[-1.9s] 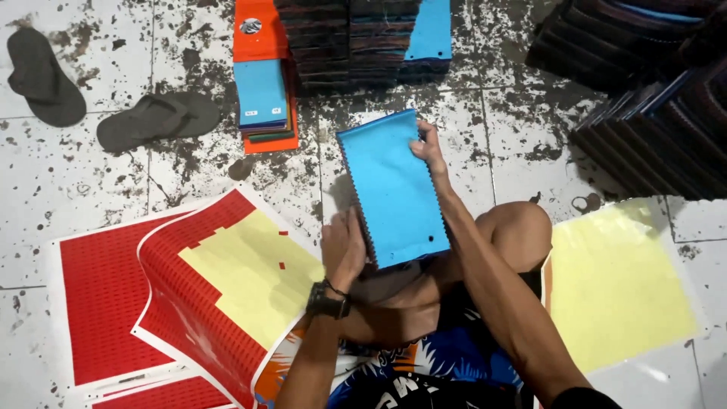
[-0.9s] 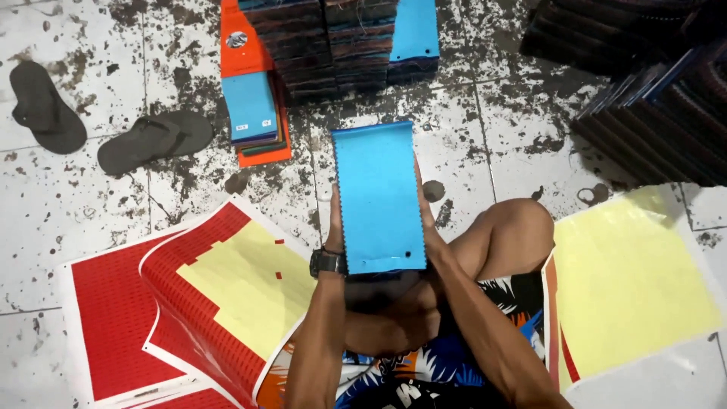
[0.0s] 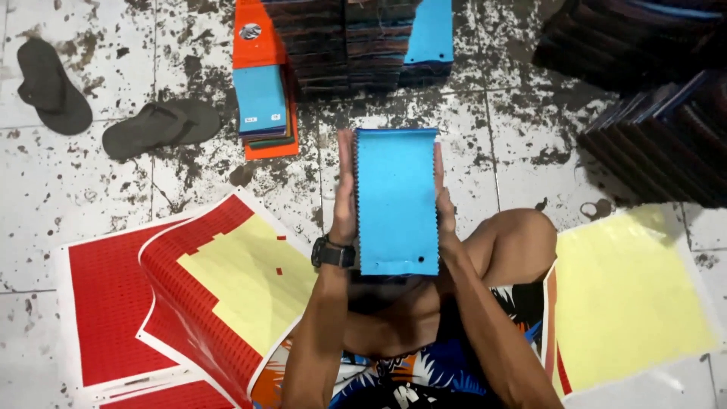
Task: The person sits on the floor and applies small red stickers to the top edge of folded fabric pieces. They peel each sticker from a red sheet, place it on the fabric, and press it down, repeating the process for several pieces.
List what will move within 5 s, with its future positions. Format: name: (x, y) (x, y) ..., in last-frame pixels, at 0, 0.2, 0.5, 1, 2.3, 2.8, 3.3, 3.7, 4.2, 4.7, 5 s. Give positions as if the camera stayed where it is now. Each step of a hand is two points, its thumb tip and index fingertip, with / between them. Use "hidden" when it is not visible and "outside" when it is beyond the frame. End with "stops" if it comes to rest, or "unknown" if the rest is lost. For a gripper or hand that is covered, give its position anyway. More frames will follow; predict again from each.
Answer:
stack of blue fabric swatches: (396, 202) (396, 200) (403, 200) (396, 201) (381, 193) stops
yellow backing sheet with strips of red stickers: (630, 301) (630, 301) (630, 301) (630, 301) (628, 309) (565, 276) (551, 251) (550, 241) stops
left hand: (346, 174)/(341, 132) (349, 171)/(340, 135) (354, 180)/(344, 139) (352, 181)/(342, 140) (583, 297)/(571, 267) (501, 220)/(505, 201) (513, 256)/(531, 256) (534, 311)/(556, 296) (541, 322)/(566, 297) (531, 322)/(555, 304) (545, 323)/(556, 300)
right hand: (447, 180)/(436, 154) (409, 188)/(415, 157) (442, 192)/(447, 167) (439, 187)/(429, 154) (576, 320)/(583, 302) (548, 300)/(559, 281) (548, 267)/(562, 249) (570, 279)/(574, 274) (541, 318)/(555, 313) (542, 320)/(548, 318) (561, 320)/(566, 318)

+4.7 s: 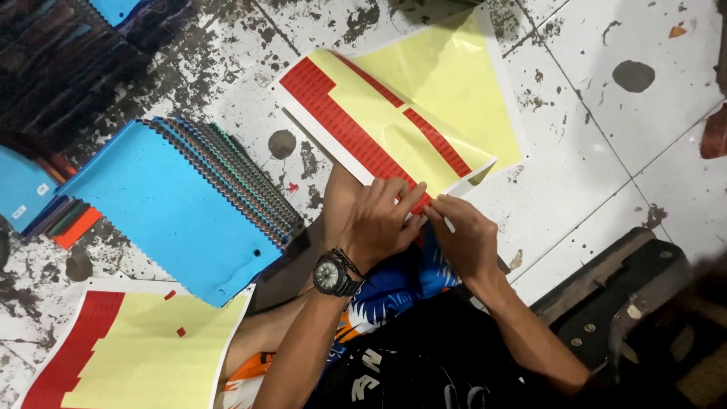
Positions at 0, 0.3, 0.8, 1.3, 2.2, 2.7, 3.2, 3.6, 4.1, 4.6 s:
left hand: (418, 214)/(427, 185) (424, 212)/(421, 185) (424, 196)/(420, 187) (416, 211)/(413, 168) (413, 215)/(406, 165) (412, 215)/(406, 167) (413, 206)/(378, 164) (413, 205)/(414, 163) (412, 209)/(411, 164) (426, 207)/(386, 166)
right hand: (424, 207)/(428, 202) (437, 198)/(441, 192) (421, 207)/(430, 190) (420, 204)/(425, 198) (418, 203)/(431, 192) (422, 200)/(426, 196) (425, 213)/(427, 195) (416, 199)/(426, 192) (417, 198)/(422, 200) (427, 206)/(422, 200)

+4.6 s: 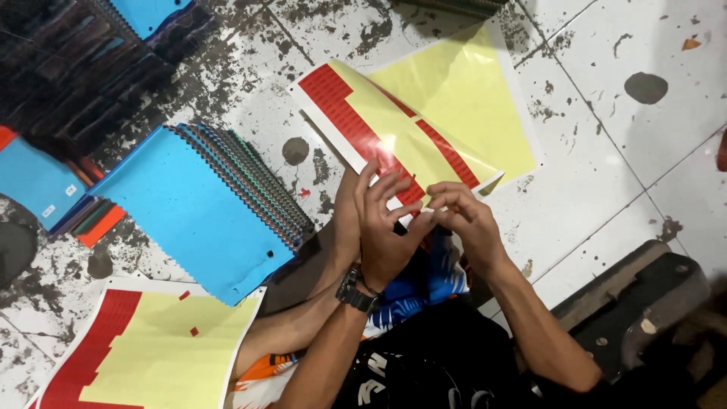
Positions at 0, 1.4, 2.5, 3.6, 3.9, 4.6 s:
yellow backing sheet with strips of red stickers: (419, 123) (417, 127) (419, 125) (406, 135) stops
small red sticker: hidden hidden hidden (108, 290) (116, 211) (99, 188)
left hand: (432, 213)/(394, 172) (383, 198)/(347, 160) (375, 182)/(337, 144) (28, 319)/(106, 290) (38, 275)/(62, 278) (109, 227)/(102, 204)
right hand: (434, 212)/(429, 206) (391, 231)/(396, 222) (404, 224)/(410, 215) (139, 272)/(131, 271) (128, 213)/(136, 203) (122, 188)/(124, 183)

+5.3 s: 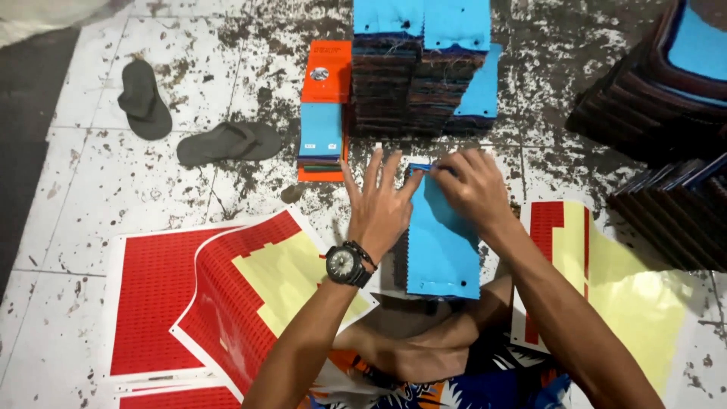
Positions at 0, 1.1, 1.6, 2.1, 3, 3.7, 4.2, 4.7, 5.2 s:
small red sticker: hidden hidden hidden hidden hidden hidden hidden (393, 167) (416, 181)
left hand: (402, 196)/(418, 175) (390, 181)/(407, 173) (396, 183)/(418, 174) (384, 181)/(408, 162) (395, 183)/(405, 148) (382, 189)/(407, 169) (389, 181)/(416, 172) (379, 177)/(394, 147) (391, 180)/(401, 145)
right hand: (436, 170)/(440, 178) (429, 179)/(426, 178) (429, 184)/(427, 181) (438, 166)/(438, 172) (422, 181)/(419, 176) (428, 178)/(425, 179) (427, 182)/(429, 178) (437, 167)/(443, 175) (427, 188)/(425, 186)

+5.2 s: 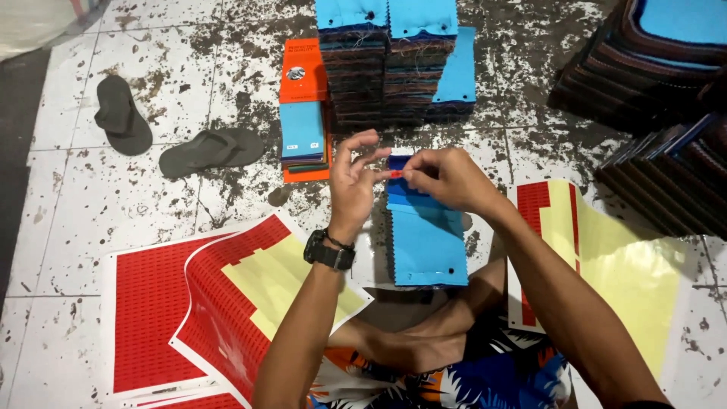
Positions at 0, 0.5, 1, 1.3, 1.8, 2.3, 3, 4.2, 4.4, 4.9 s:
left hand: (371, 175)/(376, 138) (373, 175)/(398, 166) (369, 173)/(391, 159) (365, 165)/(375, 140) (377, 132)/(409, 116) (361, 140)/(364, 134) (374, 173)/(395, 167) (386, 127)/(406, 105) (388, 125)/(410, 107) (377, 128)/(383, 118)
right hand: (407, 180)/(405, 178) (410, 169)/(410, 170) (424, 155)/(427, 158) (420, 176)/(427, 182) (398, 196)/(389, 191) (415, 176)/(412, 178) (410, 176)/(409, 175) (407, 189)/(399, 185) (406, 193)/(401, 190) (408, 189)/(405, 190)

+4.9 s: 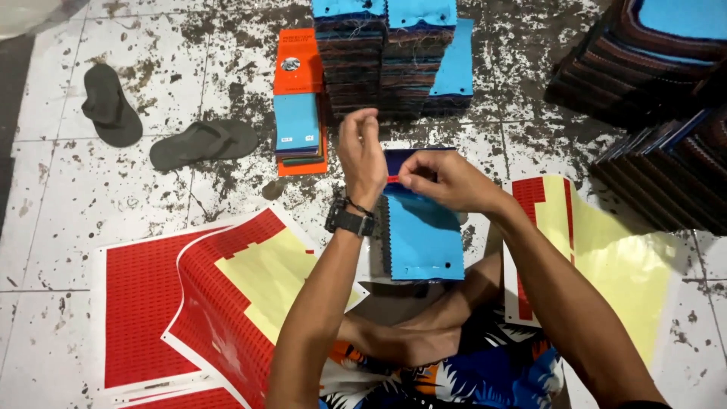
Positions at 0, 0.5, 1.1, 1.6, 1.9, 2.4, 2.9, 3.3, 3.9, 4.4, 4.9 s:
yellow backing sheet with strips of red stickers: (590, 266) (590, 266) (590, 266) (590, 266) (590, 266) (590, 266) (590, 266) (590, 266) (590, 266) (600, 264) (605, 269)
small red sticker: (393, 180) (401, 157) hidden hidden hidden hidden hidden hidden hidden hidden hidden
left hand: (371, 121)/(377, 111) (367, 161)/(381, 159) (381, 166)/(398, 155) (364, 172)/(380, 160) (371, 176)/(393, 166) (377, 183)/(390, 167) (393, 182)/(397, 169) (396, 185)/(400, 167) (397, 239)/(387, 230) (464, 274)/(458, 271) (578, 305)/(605, 288)
right hand: (401, 183)/(398, 184) (409, 161)/(412, 164) (418, 159)/(415, 142) (411, 158)/(424, 168) (417, 205)/(417, 183) (419, 187)/(408, 158) (433, 250)/(430, 239) (427, 299)/(427, 295) (465, 240)/(470, 231) (541, 259)/(556, 254) (570, 315)/(595, 300)

